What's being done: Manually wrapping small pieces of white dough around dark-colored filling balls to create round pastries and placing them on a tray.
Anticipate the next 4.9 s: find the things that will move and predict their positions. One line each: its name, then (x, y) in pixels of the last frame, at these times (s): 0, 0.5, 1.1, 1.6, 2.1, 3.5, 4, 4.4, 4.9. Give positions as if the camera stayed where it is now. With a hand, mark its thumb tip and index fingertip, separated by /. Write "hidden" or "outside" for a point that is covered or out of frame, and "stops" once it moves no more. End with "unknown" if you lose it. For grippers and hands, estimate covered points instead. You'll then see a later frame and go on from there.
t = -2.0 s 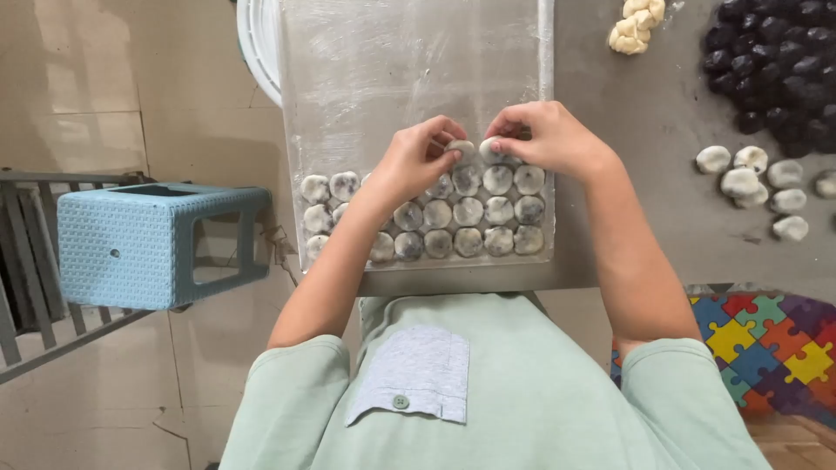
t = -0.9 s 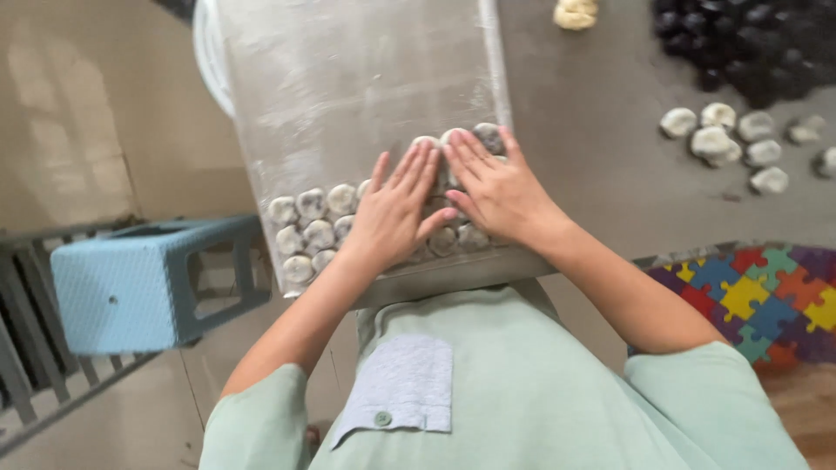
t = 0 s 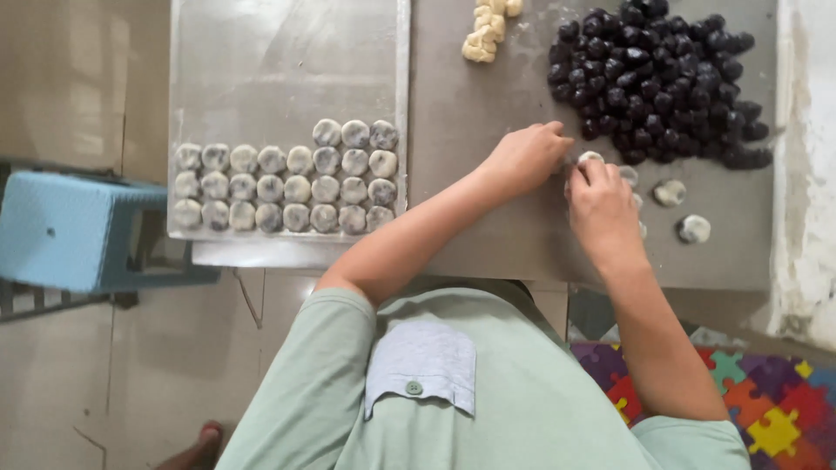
round white pastry with dark filling: (515, 163) (478, 175) (250, 124) (276, 138) (261, 138) stops
round white pastry with dark filling: (548, 190) (547, 201) (278, 127) (302, 138) (289, 138) stops
round white pastry with dark filling: (590, 161) (590, 161) (590, 161) (590, 161) (590, 161) (592, 168) (372, 148) (183, 131) (211, 140)
round white pastry with dark filling: (594, 199) (594, 199) (594, 199) (594, 199) (594, 199) (582, 202) (405, 178) (231, 131) (254, 144)
left hand: (556, 164)/(557, 157) (484, 187)/(490, 156) (247, 131)/(253, 110) (272, 139)/(276, 129) (284, 187)/(274, 136) (596, 169)/(599, 150) (306, 162)/(307, 143) (185, 137)/(182, 104) (215, 140)/(216, 130)
right hand: (572, 192)/(577, 176) (543, 212)/(549, 202) (276, 131)/(277, 123) (295, 138)/(296, 125) (289, 177)/(278, 137) (579, 206)/(594, 194) (403, 182)/(394, 155) (226, 134)/(206, 101) (250, 142)/(246, 133)

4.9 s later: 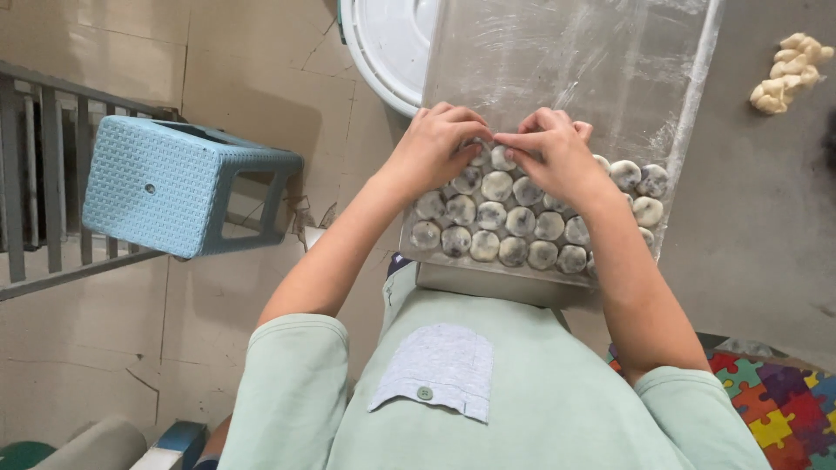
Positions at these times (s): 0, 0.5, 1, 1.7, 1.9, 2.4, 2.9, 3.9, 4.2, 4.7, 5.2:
round white pastry with dark filling: outside outside outside outside outside (504, 182) (436, 145) stops
round white pastry with dark filling: outside outside outside outside outside outside outside outside outside outside (630, 141)
round white pastry with dark filling: outside outside outside outside outside hidden hidden outside outside outside (662, 152)
left hand: (477, 152)/(486, 143) (493, 203)/(488, 150) (514, 194)/(519, 145) (789, 306)/(808, 293) (789, 332)/(794, 311) (513, 194)/(505, 177) (439, 141)/(434, 134) (806, 239)/(812, 235) outside outside (627, 146)/(639, 133)
right hand: (506, 157)/(500, 145) (485, 210)/(491, 157) (835, 261)/outside outside outside (748, 296)/(738, 271) (646, 266)/(643, 249) outside outside outside (661, 157)/(668, 147)

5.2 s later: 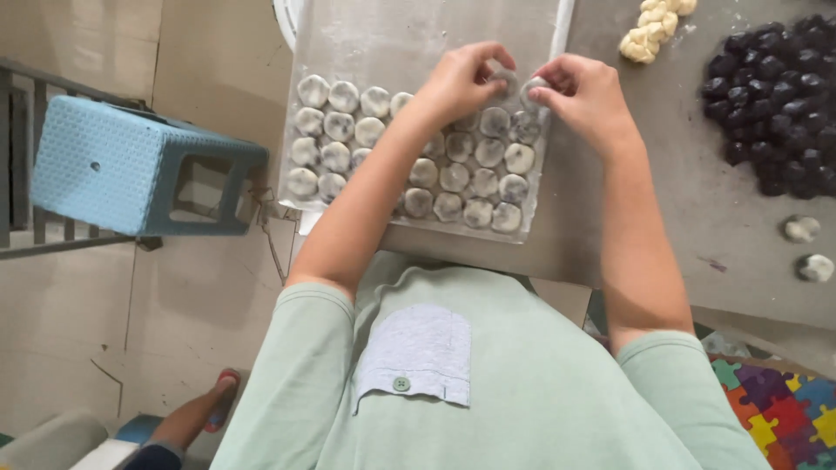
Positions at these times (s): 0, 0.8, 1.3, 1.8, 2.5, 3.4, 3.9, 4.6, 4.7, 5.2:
round white pastry with dark filling: (502, 80) hidden hidden (498, 101) stops
round white pastry with dark filling: (801, 228) (801, 228) (801, 228) (816, 220) (616, 123) (443, 92) stops
round white pastry with dark filling: (815, 268) (815, 268) (815, 268) (817, 275) (712, 184) (470, 94) stops
left hand: (502, 86)/(511, 73) (514, 140)/(525, 86) (532, 136)/(539, 85) (791, 229)/(810, 230) (606, 124)/(630, 115) (440, 88)/(443, 64) (447, 147)/(455, 92) (608, 80)/(629, 37) (614, 80)/(630, 45) (624, 78)/(645, 52)
right hand: (531, 95)/(537, 85) (522, 131)/(529, 84) (728, 159)/(729, 125) (824, 278)/outside (719, 185)/(719, 170) (473, 87)/(463, 68) (454, 135)/(456, 92) (649, 76)/(650, 67) (648, 73)/(654, 66) (647, 68)/(653, 57)

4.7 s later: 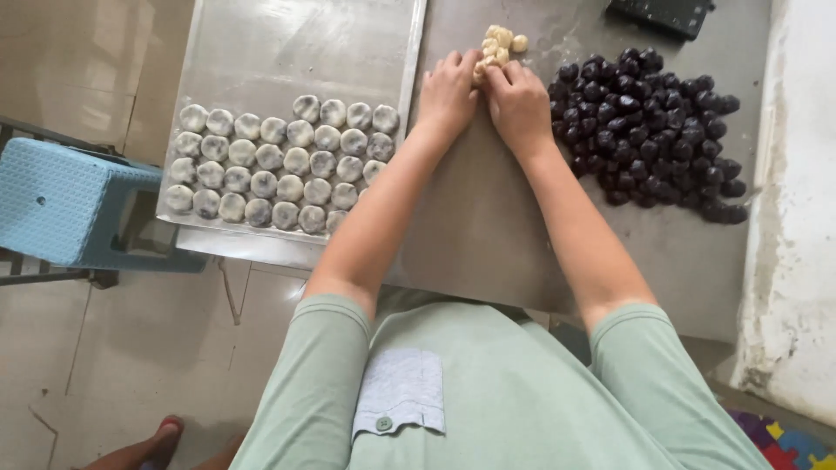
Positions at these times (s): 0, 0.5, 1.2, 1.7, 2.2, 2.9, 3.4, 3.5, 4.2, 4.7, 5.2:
small piece of white dough: hidden hidden hidden hidden hidden hidden (498, 209) (495, 205) (474, 173) (465, 178) (449, 204)
small piece of white dough: hidden hidden (501, 71) (546, 190) (595, 228) (541, 209) (525, 204) (520, 206) (532, 195) (541, 186) (531, 193)
left hand: (473, 93)/(478, 62) (473, 88)/(484, 65) (488, 65)/(493, 64) (544, 191)/(545, 183) (557, 241)/(573, 224) (535, 214)/(537, 209) (510, 209)/(517, 204) (507, 219)/(511, 216) (480, 183)/(481, 155) (471, 180)/(478, 159) (443, 169)/(450, 199)
right hand: (487, 81)/(488, 75) (486, 77)/(490, 68) (495, 79)/(495, 56) (551, 196)/(554, 188) (580, 229)/(581, 215) (547, 219)/(541, 200) (531, 206)/(523, 195) (528, 206)/(519, 193) (554, 183)/(554, 178) (530, 197)/(528, 175) (534, 184)/(526, 179)

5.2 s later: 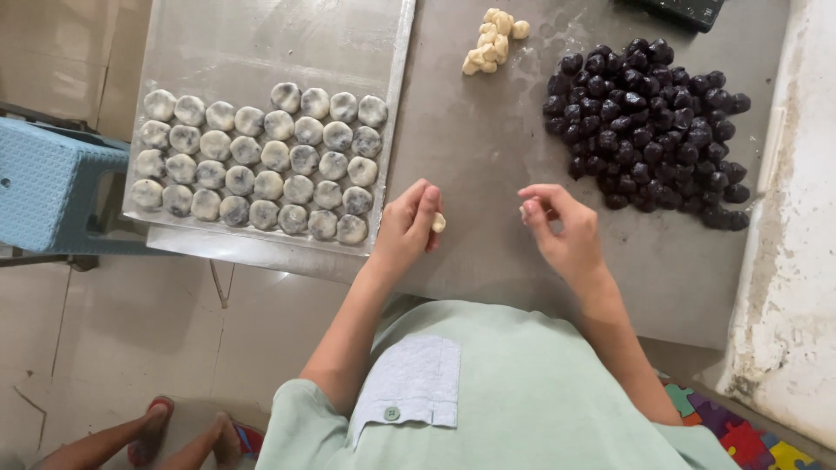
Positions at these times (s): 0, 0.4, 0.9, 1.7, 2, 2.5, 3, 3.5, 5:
small piece of white dough: (438, 223) (456, 200) (472, 224) (466, 232) (464, 236) (454, 205) (458, 189) (448, 223) (447, 205)
small piece of white dough: (525, 211) (509, 204) (525, 199) (552, 193) hidden hidden hidden hidden (507, 222)
small piece of white dough: (520, 29) (520, 29) (520, 29) (520, 29) (520, 29) (520, 29) (520, 29) (520, 29) (592, 104)
left hand: (432, 187)/(440, 217) (467, 209)/(469, 185) (477, 220)/(481, 230) (482, 256)/(486, 262) (468, 225)/(470, 237) (472, 225)/(468, 194) (485, 231)/(469, 176) (451, 208)/(434, 229) (493, 26)/(490, 35)
right hand: (528, 202)/(520, 196) (501, 211)/(498, 197) (483, 224)/(478, 215) (544, 193)/(530, 177) (540, 197)/(531, 172) (523, 206)/(514, 193) (488, 231)/(479, 220) (513, 209)/(522, 226) (578, 108)/(601, 100)

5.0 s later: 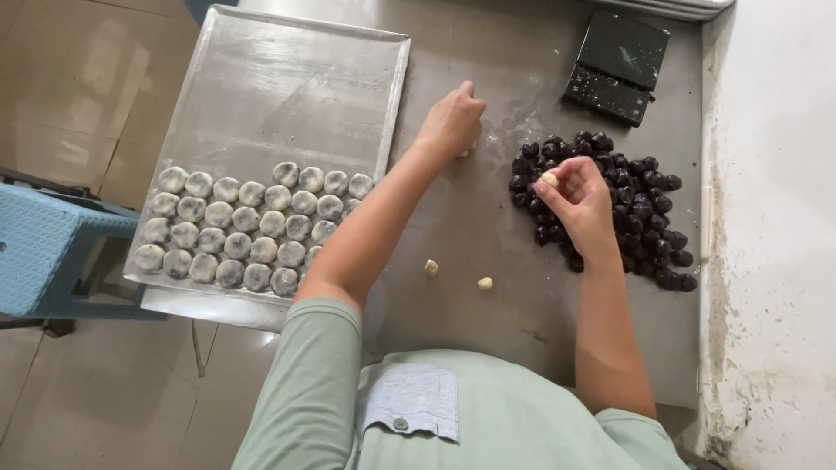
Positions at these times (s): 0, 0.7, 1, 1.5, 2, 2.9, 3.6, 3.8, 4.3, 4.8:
small piece of white dough: (549, 180) (536, 216) (493, 226) stops
small piece of white dough: hidden hidden hidden hidden hidden (471, 189) (471, 225) (467, 225) (424, 220) (380, 215)
small piece of white dough: hidden hidden hidden hidden (489, 120) (487, 187) (490, 235) (498, 230) (520, 235) (539, 240)
left hand: (467, 117)/(465, 124) (448, 120)/(457, 121) (445, 118)/(455, 119) (464, 105)/(445, 122) (468, 114)/(455, 124) (481, 204)/(479, 173) (486, 228)/(484, 221) (485, 227)/(480, 217) (393, 187)/(418, 219) (386, 219)/(387, 213)
right hand: (537, 184)/(555, 177) (529, 222)/(526, 208) (505, 225)/(497, 202) (474, 133)/(469, 126) (499, 124)/(486, 113) (487, 198)/(479, 163) (483, 238)/(495, 233) (485, 233)/(490, 220) (530, 236)/(525, 258) (529, 243)/(535, 230)

